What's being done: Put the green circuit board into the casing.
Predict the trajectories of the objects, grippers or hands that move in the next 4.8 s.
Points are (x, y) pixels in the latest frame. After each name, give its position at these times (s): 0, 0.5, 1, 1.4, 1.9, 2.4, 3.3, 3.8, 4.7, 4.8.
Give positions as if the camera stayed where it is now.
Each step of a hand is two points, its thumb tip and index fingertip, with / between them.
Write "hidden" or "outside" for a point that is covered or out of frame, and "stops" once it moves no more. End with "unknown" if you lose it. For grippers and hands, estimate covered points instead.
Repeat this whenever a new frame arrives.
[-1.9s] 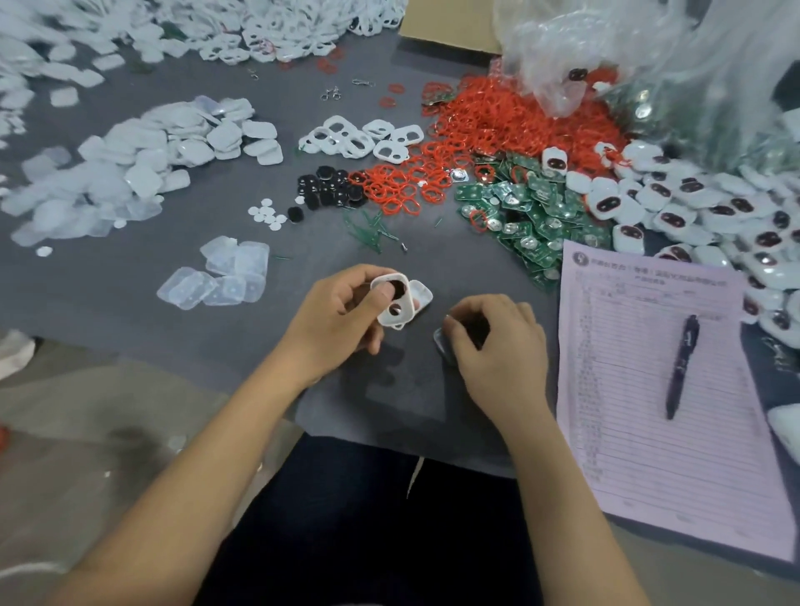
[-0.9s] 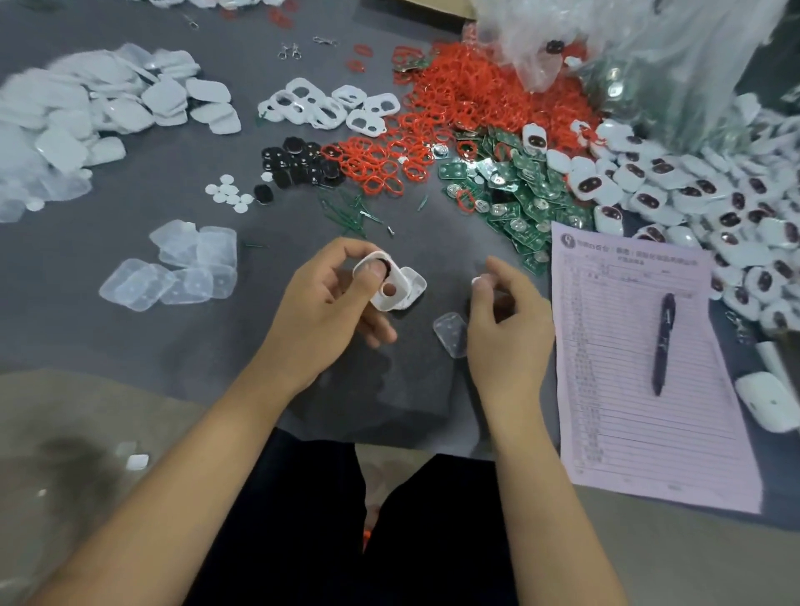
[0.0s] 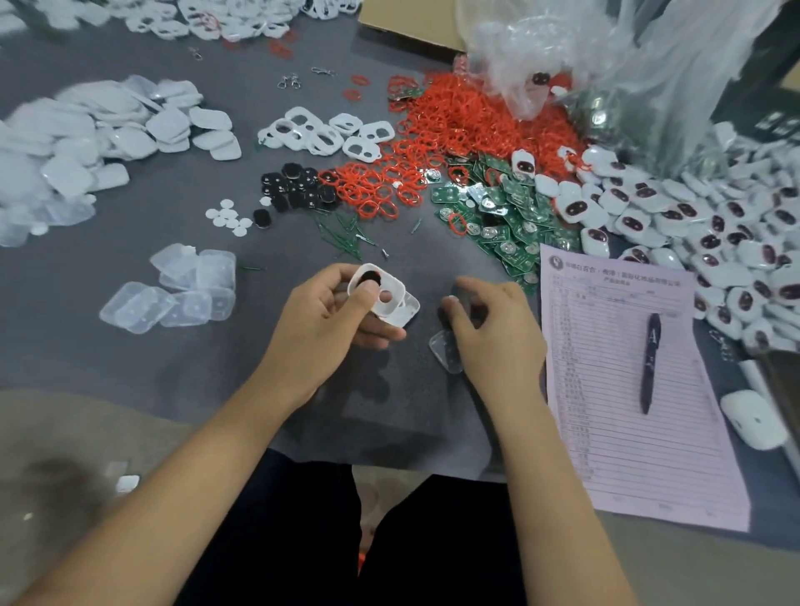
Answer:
translucent plastic insert: (446, 351) (446, 351) hidden hidden hidden hidden hidden (436, 347) (446, 316) (442, 290)
small white round button: (435, 296) (416, 290) (394, 284) (396, 290) hidden hidden hidden hidden hidden hidden
left hand: (371, 284)/(381, 285) (367, 281)/(379, 294) (375, 287)/(392, 280) (375, 291)/(396, 274) (372, 285)/(396, 275) (376, 292)/(394, 286) (375, 298)/(389, 294) (381, 293)/(397, 291) (374, 285)/(402, 280) (366, 283)/(402, 279)
right hand: (448, 298)/(453, 284) (456, 285)/(456, 288) (399, 293)/(405, 294) (406, 293)/(406, 294) (399, 294)/(399, 294) (404, 295)/(417, 282) (448, 292)/(442, 272) (444, 353)/(452, 354) (457, 307)/(451, 298) (453, 282)/(452, 275)

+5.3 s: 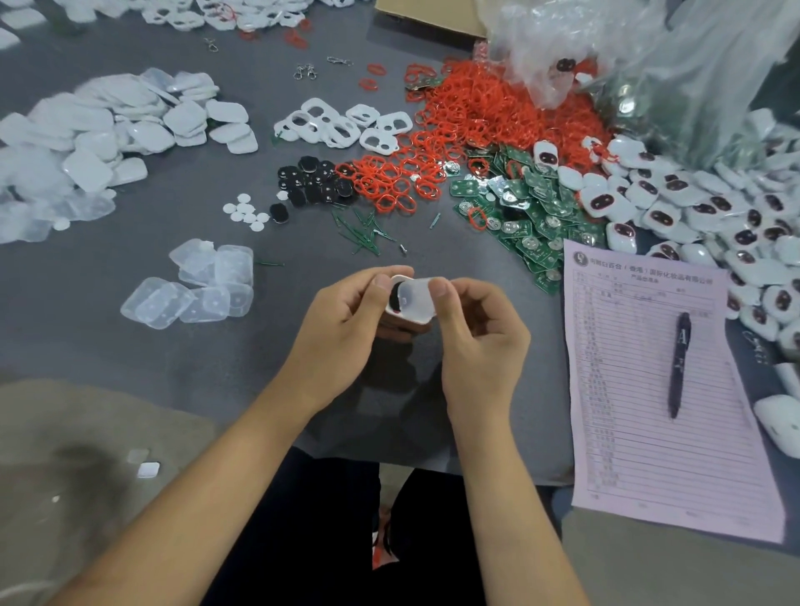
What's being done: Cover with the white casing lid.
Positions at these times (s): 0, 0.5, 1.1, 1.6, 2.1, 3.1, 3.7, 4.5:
white casing with loop and dark window: (405, 300) (411, 289) (413, 293) (414, 293) (408, 286) (393, 285) (384, 293) (377, 297)
white casing lid: (431, 313) (431, 313) (431, 313) (431, 313) (431, 313) (466, 288) (457, 290) (437, 274)
translucent plastic insert: (416, 300) (412, 289) (412, 293) (412, 293) (408, 285) (393, 285) (386, 290) (375, 297)
left hand: (381, 279)/(410, 276) (385, 283)/(408, 267) (386, 282)/(409, 265) (391, 285)/(414, 268) (387, 281)/(405, 263) (360, 285)/(389, 265) (377, 288)/(376, 279) (387, 281)/(395, 282)
right hand: (440, 284)/(444, 294) (440, 285)/(436, 287) (426, 286)/(425, 281) (418, 292)/(421, 290) (460, 285)/(459, 275) (488, 281)/(489, 281) (481, 278)/(477, 266) (454, 283)/(445, 275)

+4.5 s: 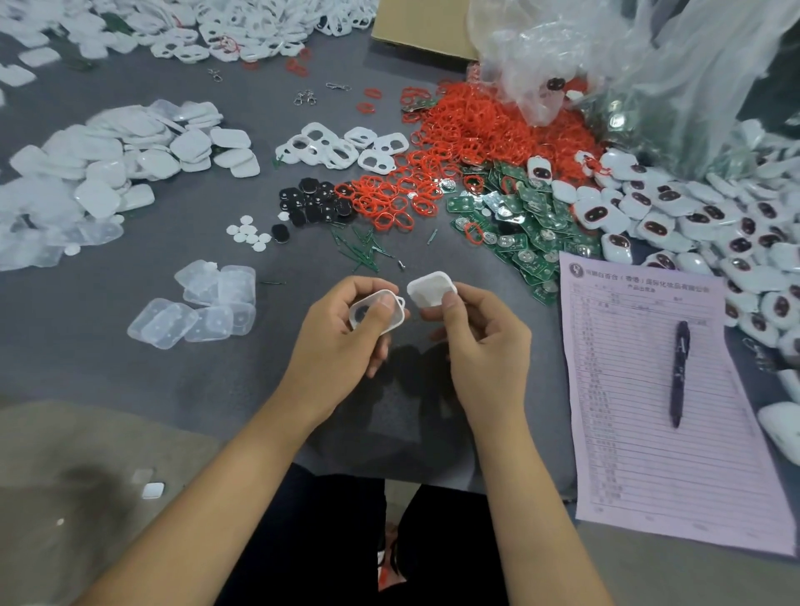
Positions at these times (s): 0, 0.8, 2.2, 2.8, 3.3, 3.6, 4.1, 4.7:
white casing with loop and dark window: (376, 312) (387, 306) (398, 305) stops
white casing lid: (431, 290) (471, 290) (479, 293) (475, 279) (483, 275) (480, 291) (458, 294) (469, 286)
translucent plastic insert: (374, 312) (387, 306) (398, 305) stops
left hand: (386, 297)/(393, 298) (370, 306)/(394, 277) (392, 331)/(394, 290) stops
right hand: (451, 297)/(442, 290) (480, 287)/(487, 281) (462, 304)/(457, 271) (467, 289)/(455, 270) (468, 285)/(452, 284) (470, 306)/(478, 265) (456, 293)/(481, 282) (478, 279)/(460, 292)

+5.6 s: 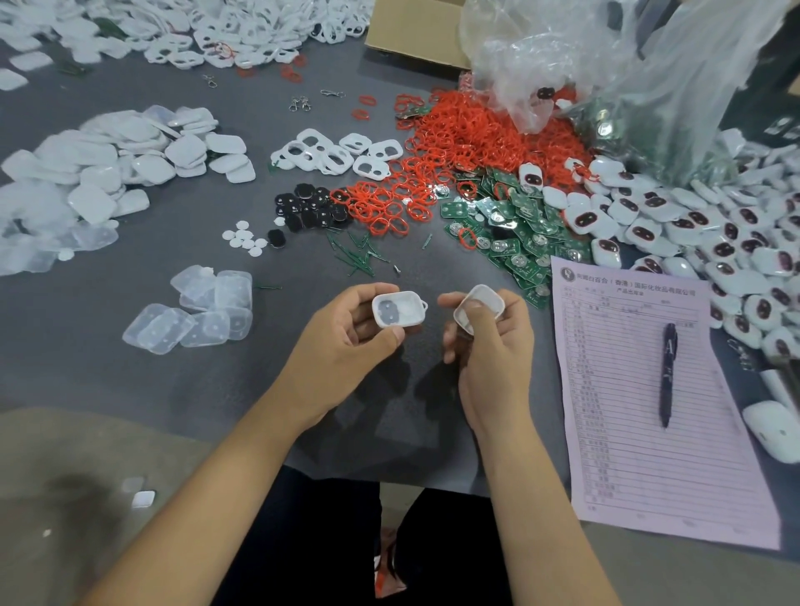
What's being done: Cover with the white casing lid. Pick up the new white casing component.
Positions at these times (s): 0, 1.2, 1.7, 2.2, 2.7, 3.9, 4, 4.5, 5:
white casing with loop and dark window: (399, 310) (399, 310) (399, 310) (400, 311) (401, 310) (410, 323) (411, 322) (408, 316) (409, 311)
white casing lid: (479, 309) (479, 301) (480, 300) (469, 282) (440, 297) (409, 318) (410, 319) (408, 310) (411, 306)
left hand: (390, 336)/(392, 296) (392, 338)/(392, 298) (393, 337)/(393, 298) (393, 337)/(394, 298) (395, 338)/(398, 292) (410, 341)/(408, 296) (412, 340)/(409, 294) (402, 326)/(405, 290) (400, 329)/(399, 284)
right hand: (468, 306)/(480, 301) (485, 301)/(448, 269) (486, 302)/(449, 268) (462, 289)/(467, 273) (448, 297)/(455, 282) (430, 303)/(425, 304) (430, 303)/(425, 304) (428, 303)/(424, 298) (422, 309)/(417, 289)

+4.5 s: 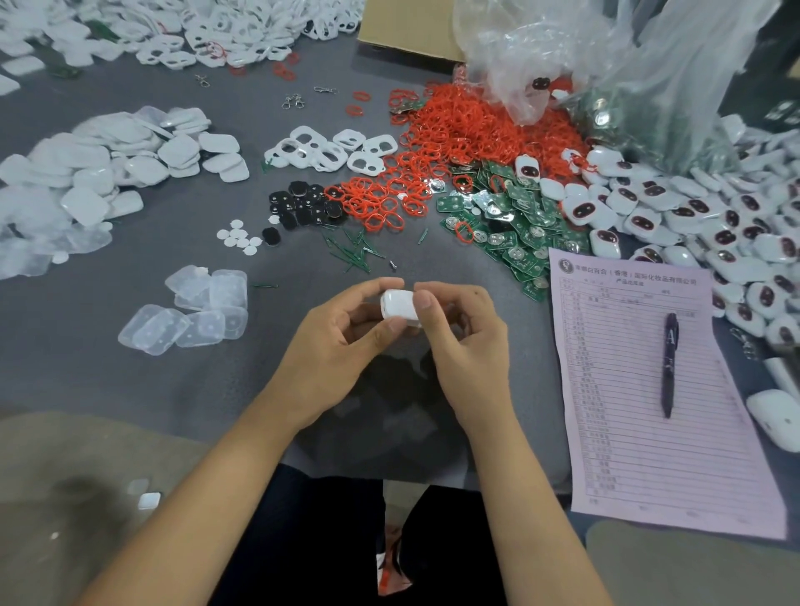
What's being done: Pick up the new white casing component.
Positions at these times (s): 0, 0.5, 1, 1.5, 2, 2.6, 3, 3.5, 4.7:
white casing lid: (402, 305) (406, 300) (404, 293) (476, 283) (466, 293) (441, 327) stops
green circuit board: hidden hidden hidden hidden hidden hidden (485, 275) (469, 292) (410, 312)
right hand: (423, 298)/(419, 293) (418, 304)/(412, 283) (424, 299)/(415, 286) (500, 284)/(466, 292) (480, 296)/(480, 280) (509, 277)/(548, 243) (491, 287)/(497, 293) (465, 299)/(472, 271) (411, 311)/(418, 294)

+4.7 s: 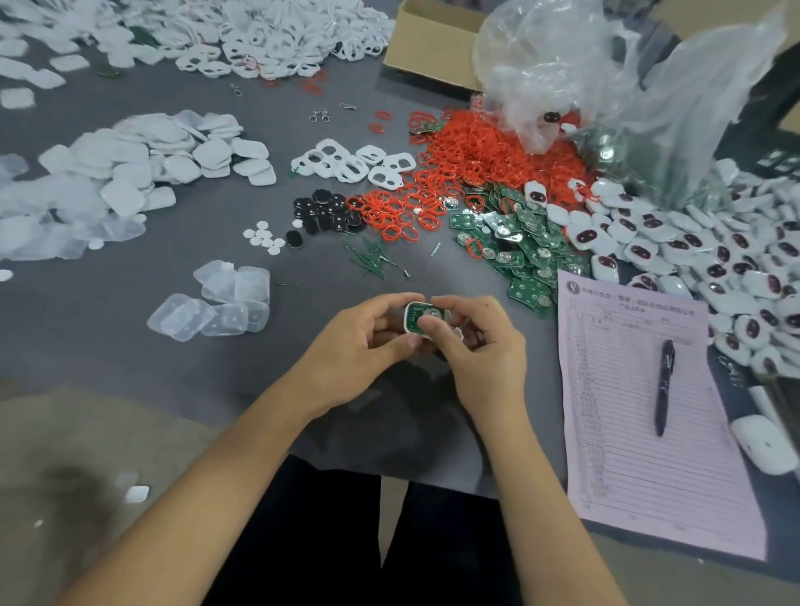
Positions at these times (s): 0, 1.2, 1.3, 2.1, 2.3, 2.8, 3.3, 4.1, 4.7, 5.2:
white casing with loop and dark window: (425, 320) (426, 319) (429, 320) (422, 315) (419, 320) (407, 309) (410, 311) (413, 315) (407, 313) (402, 304)
white casing lid: (456, 335) (456, 335) (456, 335) (456, 335) (456, 335) (456, 335) (483, 321) (510, 334) (452, 345) (460, 327)
green circuit board: (424, 317) (423, 317) (425, 318) (420, 314) (418, 321) (407, 310) (410, 313) (412, 316) (408, 314) (402, 306)
left hand: (412, 339)/(417, 299) (414, 342)/(420, 299) (414, 343)/(422, 301) (412, 333)/(419, 296) (404, 319)/(422, 304) (390, 310)/(408, 300) (393, 311)/(414, 298) (395, 316)/(415, 304) (405, 307)/(411, 303) (405, 298)/(417, 291)
right hand: (424, 317)/(433, 301) (430, 312)/(436, 301) (431, 310)/(445, 298) (433, 316)/(434, 298) (430, 321)/(428, 301) (480, 314)/(480, 304) (489, 326)/(483, 316) (500, 334)/(508, 319) (453, 364)/(451, 333) (446, 333)/(457, 326)

